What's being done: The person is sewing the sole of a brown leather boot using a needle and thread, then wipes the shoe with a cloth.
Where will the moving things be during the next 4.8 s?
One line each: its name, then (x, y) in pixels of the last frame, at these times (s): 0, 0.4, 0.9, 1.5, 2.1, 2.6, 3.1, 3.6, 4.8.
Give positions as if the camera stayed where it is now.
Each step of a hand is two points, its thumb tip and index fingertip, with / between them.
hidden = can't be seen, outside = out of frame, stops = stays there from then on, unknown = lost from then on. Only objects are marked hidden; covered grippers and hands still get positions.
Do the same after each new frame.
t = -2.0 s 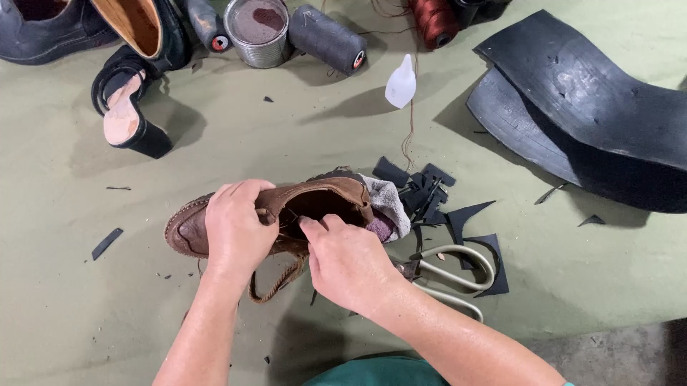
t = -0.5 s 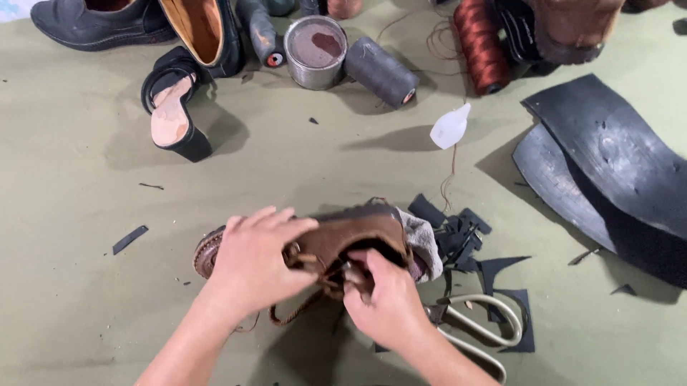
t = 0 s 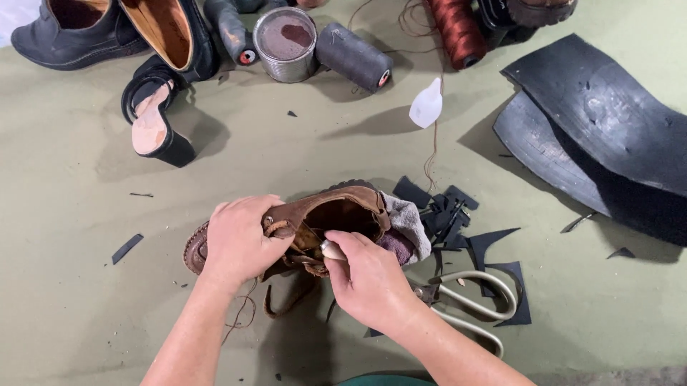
brown leather lace-up boot: (298, 227) (298, 228) (298, 237) (294, 237) (289, 234) (256, 228) (241, 236) (241, 236) (276, 221)
wooden-handled sewing awl: (331, 249) (330, 256) (361, 279) (386, 279) (391, 272) (368, 243) (326, 241) (339, 219) (342, 240)
length of brown thread: (240, 312) (240, 312) (246, 330) (235, 340) outside outside (125, 384) outside (245, 360)
left hand: (284, 228)/(281, 225) (284, 223)/(283, 216) (291, 241)/(286, 218) (319, 246)/(289, 219) (302, 238)/(306, 206) (299, 246)/(299, 225) (367, 300)/(352, 306) (285, 217)/(277, 207) (275, 195)/(258, 168)
right hand: (332, 259)/(326, 236) (334, 265)/(331, 242) (367, 290)/(358, 266) (392, 291)/(384, 261) (399, 281)/(388, 254) (371, 261)/(365, 206) (316, 260)/(307, 241) (333, 225)/(323, 222) (337, 250)/(324, 210)

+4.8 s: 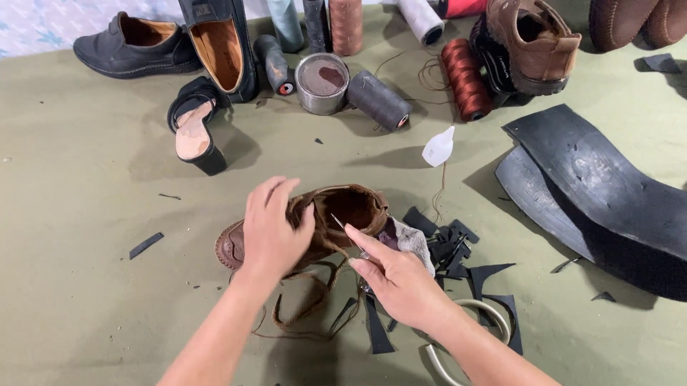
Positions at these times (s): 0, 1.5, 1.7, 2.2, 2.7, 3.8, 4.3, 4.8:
brown leather lace-up boot: (309, 228) (289, 232) stops
wooden-handled sewing awl: (363, 253) (370, 308) (372, 315) (371, 319) (371, 327) (369, 326) (376, 331) (378, 336)
length of brown thread: (295, 332) (196, 341) (193, 342) (190, 345) (189, 345) (193, 343) (204, 336) (208, 334)
left hand: (306, 207)/(295, 182) (311, 287)/(317, 284) (307, 283)/(312, 285) (309, 278)/(310, 279) (307, 274)/(309, 275) (308, 274)/(311, 283) (320, 286)/(326, 290) (358, 319)/(365, 303)
right hand: (359, 261)/(348, 226) (367, 329)/(360, 276) (365, 332)/(356, 283) (364, 335)/(355, 287) (362, 344)/(352, 295) (359, 340)/(351, 291) (366, 348)/(351, 303) (378, 361)/(362, 300)

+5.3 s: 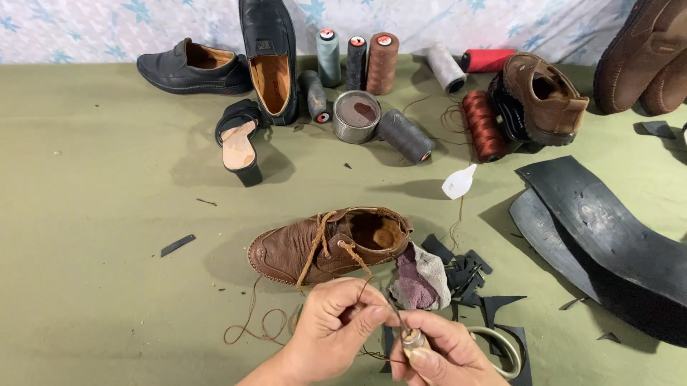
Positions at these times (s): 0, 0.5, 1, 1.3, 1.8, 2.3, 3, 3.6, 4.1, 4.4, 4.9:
wooden-handled sewing awl: (413, 341) (413, 347) (422, 346) (417, 340) (426, 335) (533, 309) (422, 299) (370, 307) (378, 313) (383, 310) (389, 305)
length of brown thread: (255, 324) (242, 327) (244, 327) (243, 327) (277, 320) (256, 310) (255, 313) (200, 306) (223, 307) (223, 307) (227, 302)
left hand: (388, 307)/(392, 318) (353, 276)/(356, 293) (350, 269)/(345, 289) (336, 256)/(339, 267) (286, 279)/(295, 287) (199, 243)/(202, 244) (244, 278)/(239, 275) (292, 273)/(290, 282) (318, 281)/(313, 296) (321, 285)/(316, 294) (327, 287)/(321, 294)
right hand: (419, 358)/(401, 315) (415, 356)/(384, 328) (423, 340)/(395, 333) (422, 348)/(405, 299) (424, 348)/(405, 316) (515, 317)/(506, 282) (422, 313)/(410, 278) (369, 329)/(354, 282) (376, 327)/(362, 293) (379, 323)/(366, 289) (386, 318)/(374, 299)

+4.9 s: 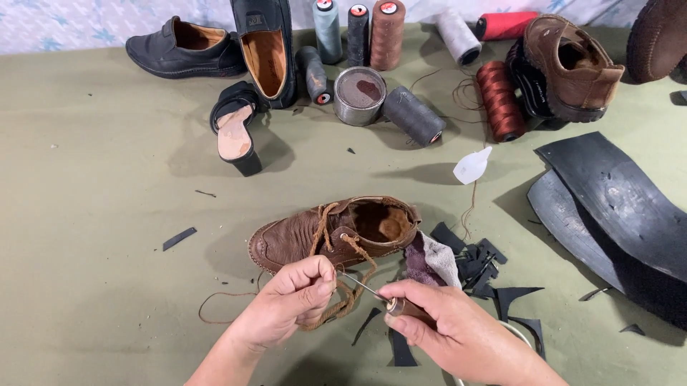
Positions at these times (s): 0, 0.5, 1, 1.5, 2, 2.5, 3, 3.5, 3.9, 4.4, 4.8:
wooden-handled sewing awl: (395, 306) (402, 305) (401, 287) (399, 270) (395, 242) (402, 257) (414, 283) (406, 300) (399, 303) (418, 311) (415, 316)
length of brown thread: (223, 306) (222, 305) (222, 308) (232, 310) (252, 306) (256, 307) (228, 312) stops
left hand: (329, 286)/(323, 293) (329, 287)/(322, 296) (327, 258)/(333, 273) (336, 250)/(336, 264) (346, 279)/(354, 276) (371, 301)/(385, 299) (306, 263)/(314, 267) (321, 267)/(323, 269) (321, 265)/(324, 269) (303, 260)/(308, 263) (311, 258)/(314, 263)
right hand: (391, 320)/(379, 298) (398, 319)/(383, 300) (402, 295)/(387, 279) (398, 273)/(384, 259) (391, 243)/(385, 219) (393, 258)/(377, 246) (406, 297)/(395, 266) (407, 311)/(385, 280) (398, 310)/(377, 284) (408, 294)/(386, 264) (404, 300)/(379, 267)

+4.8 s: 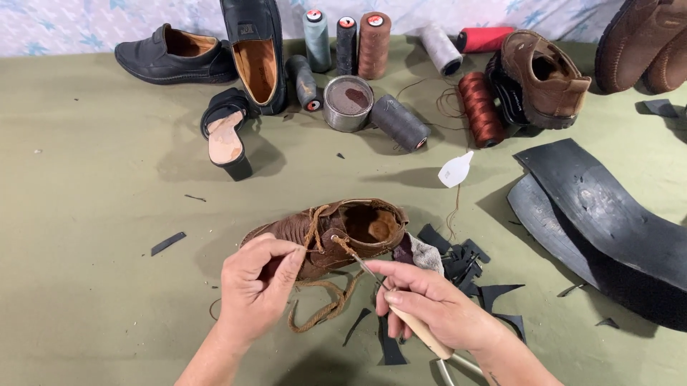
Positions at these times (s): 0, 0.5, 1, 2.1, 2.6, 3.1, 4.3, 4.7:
wooden-handled sewing awl: (400, 310) (401, 313) (412, 315) (408, 320) (408, 305) (373, 247) (373, 237) (375, 231)
length of brown thread: (215, 309) (220, 308) (313, 259) (226, 309) (258, 307) (244, 309) (232, 298) (234, 297)
left hand: (300, 254)/(303, 259) (313, 255)/(316, 261) (298, 260)/(302, 265) (324, 269)/(329, 272) (289, 223)/(292, 232) (276, 208)/(279, 213) (337, 226)/(329, 211) (354, 227)/(326, 214)
right hand: (390, 294)/(366, 265) (393, 299)/(365, 271) (400, 296)/(373, 252) (391, 300)/(366, 245) (393, 285)/(366, 246) (359, 237)/(346, 224) (378, 248)/(376, 240) (380, 243)/(380, 234)

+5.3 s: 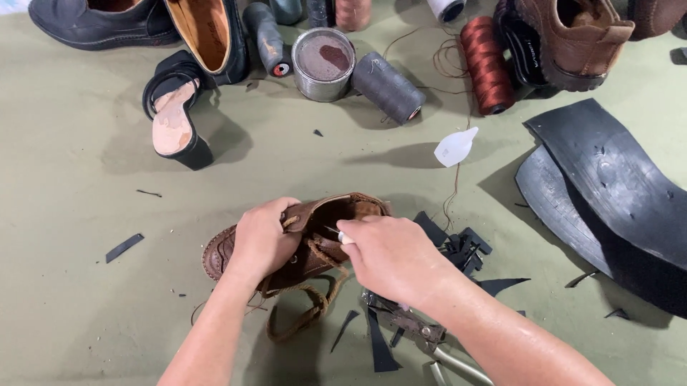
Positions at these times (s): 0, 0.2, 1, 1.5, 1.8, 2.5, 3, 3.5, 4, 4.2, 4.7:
wooden-handled sewing awl: (345, 237) (336, 236) (345, 266) (350, 276) (345, 265) (342, 258) (334, 250) (331, 246) stops
left hand: (299, 225)/(305, 213) (295, 225)/(303, 209) (291, 238)/(302, 212) (314, 232)/(303, 217) (293, 238)/(303, 215) (294, 243)/(303, 214) (297, 240)/(299, 214) (298, 242)/(300, 215) (292, 242)/(298, 213) (288, 242)/(299, 212) (291, 237)/(293, 224)
right hand: (350, 242)/(341, 234) (347, 247)/(339, 239) (350, 277)/(346, 247) (358, 292)/(353, 257) (350, 281)/(349, 248) (348, 272)/(344, 240) (346, 264)/(336, 235) stops

